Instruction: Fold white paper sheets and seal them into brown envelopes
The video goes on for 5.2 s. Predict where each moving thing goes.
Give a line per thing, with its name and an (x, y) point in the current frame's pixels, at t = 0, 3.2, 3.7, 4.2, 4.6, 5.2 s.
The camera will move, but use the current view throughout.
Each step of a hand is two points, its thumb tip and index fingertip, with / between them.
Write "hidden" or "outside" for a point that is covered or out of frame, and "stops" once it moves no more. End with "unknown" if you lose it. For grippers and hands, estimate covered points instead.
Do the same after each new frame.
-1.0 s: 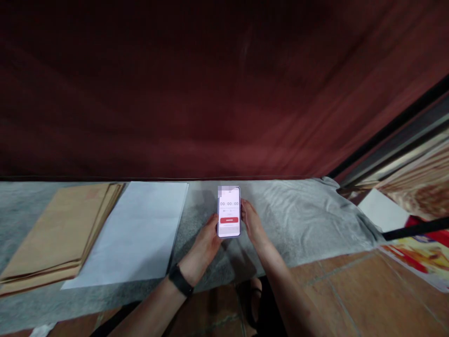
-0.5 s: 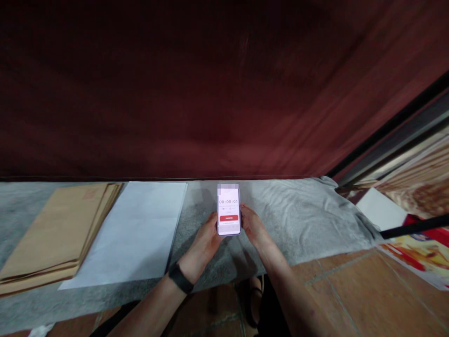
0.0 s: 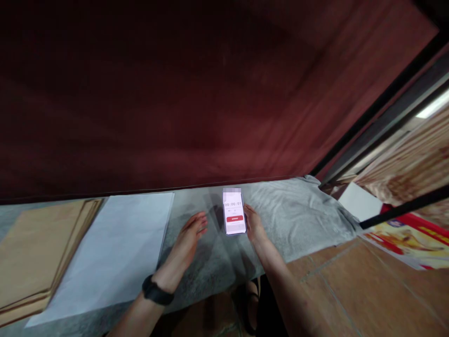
smartphone in a lavender case: (234, 212) (287, 209) stops
white paper sheet: (119, 249) hidden (169, 231) (164, 243) (191, 232) (210, 229)
right hand: (239, 208)/(239, 208) (294, 201)/(294, 209) (277, 203)/(279, 197) (200, 234)/(201, 236) (211, 220)/(213, 220) (236, 220)/(237, 210)

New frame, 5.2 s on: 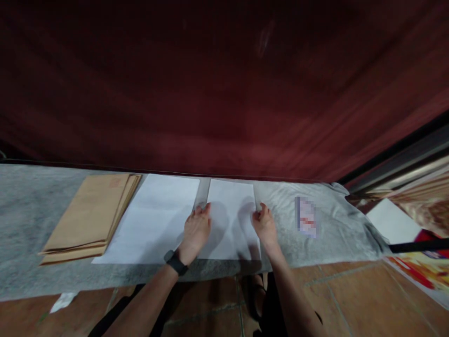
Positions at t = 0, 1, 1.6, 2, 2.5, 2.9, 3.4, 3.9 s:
left hand: (207, 218)/(208, 204) (221, 228)/(215, 211) (229, 238)/(225, 219) (227, 225)/(222, 210) (227, 210)/(229, 197) (223, 201)/(216, 190) (215, 199)/(207, 190) (215, 204)/(212, 202)
right hand: (255, 214)/(257, 205) (252, 219)/(256, 207) (241, 235)/(245, 218) (250, 219)/(252, 208) (230, 209)/(231, 199) (241, 204)/(242, 194) (254, 203)/(255, 196) (249, 206)/(252, 207)

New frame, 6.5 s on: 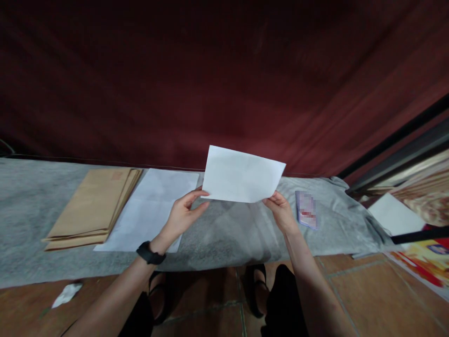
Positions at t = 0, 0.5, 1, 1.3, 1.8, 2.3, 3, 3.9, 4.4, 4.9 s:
white paper sheet: (242, 175) (233, 215) (228, 224) (229, 224) (231, 213) (233, 214) (237, 211) (234, 210) (236, 223) (236, 222)
left hand: (209, 204)/(208, 196) (202, 225)/(211, 216) (198, 233)/(218, 227) (202, 239)/(218, 233) (211, 226)/(210, 227) (211, 229)/(211, 229) (215, 214)/(211, 219) (212, 227)/(225, 219) (213, 238)/(227, 231) (211, 240)/(226, 233)
right hand: (263, 200)/(263, 195) (256, 226)/(250, 228) (250, 244)/(238, 228) (250, 247)/(238, 235) (253, 228)/(252, 232) (256, 233)/(253, 235) (259, 222)/(255, 220) (257, 227)/(253, 220) (264, 238)/(251, 231) (266, 243)/(255, 234)

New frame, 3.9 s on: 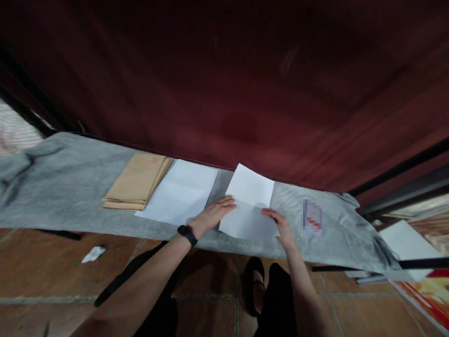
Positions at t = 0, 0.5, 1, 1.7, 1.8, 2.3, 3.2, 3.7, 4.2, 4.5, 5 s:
white paper sheet: (248, 202) (248, 214) (249, 214) (249, 206) (251, 205) (252, 202) (248, 205) stops
left hand: (227, 214)/(238, 210) (226, 225)/(238, 222) (224, 226)/(237, 223) unknown
right hand: (265, 222)/(262, 216) (270, 234)/(258, 226) (271, 239)/(262, 230) (269, 227)/(264, 229) (270, 223)/(265, 227) (268, 213)/(269, 220) (267, 210)/(268, 214) (269, 215)/(270, 217) (269, 213)/(272, 213) (264, 209)/(267, 201) (246, 213)/(250, 202)

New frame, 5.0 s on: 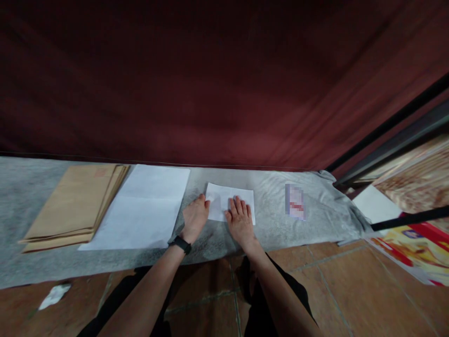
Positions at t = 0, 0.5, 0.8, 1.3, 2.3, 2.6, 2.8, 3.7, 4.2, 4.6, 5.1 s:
left hand: (207, 202)/(204, 202) (206, 204)/(205, 199) (224, 210)/(228, 198) (231, 211)/(229, 197) (227, 213)/(224, 200) (227, 212)/(223, 200) (225, 212)/(223, 200) (216, 209)/(210, 196) (216, 209)/(210, 196) (229, 216)/(228, 201) (229, 217)/(226, 202)
right hand: (227, 213)/(231, 200) (227, 214)/(230, 201) (229, 215)/(230, 201) (234, 214)/(234, 201) (246, 213)/(250, 201) (246, 210)/(250, 199) (234, 211)/(235, 198) (250, 208)/(253, 198) (251, 208)/(251, 207) (251, 209)/(251, 213) (250, 210)/(251, 213)

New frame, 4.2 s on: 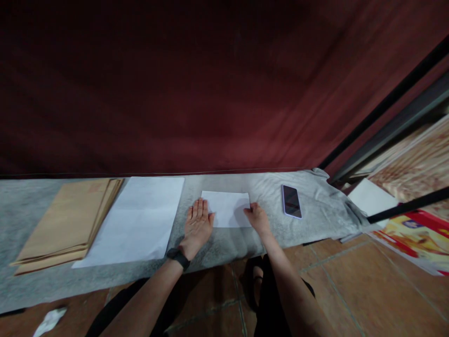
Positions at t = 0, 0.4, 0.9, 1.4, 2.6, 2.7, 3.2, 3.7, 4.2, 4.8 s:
left hand: (212, 215)/(205, 202) (224, 220)/(223, 206) (225, 222)/(221, 207) (221, 215)/(215, 203) unknown
right hand: (247, 210)/(247, 210) (247, 212)/(248, 216) (246, 213)/(247, 216) (246, 213)/(250, 216) (246, 208)/(245, 208) (245, 208)/(244, 203) (219, 217)/(219, 205) (226, 218)/(224, 204) (242, 214)/(244, 202) (223, 213)/(222, 202)

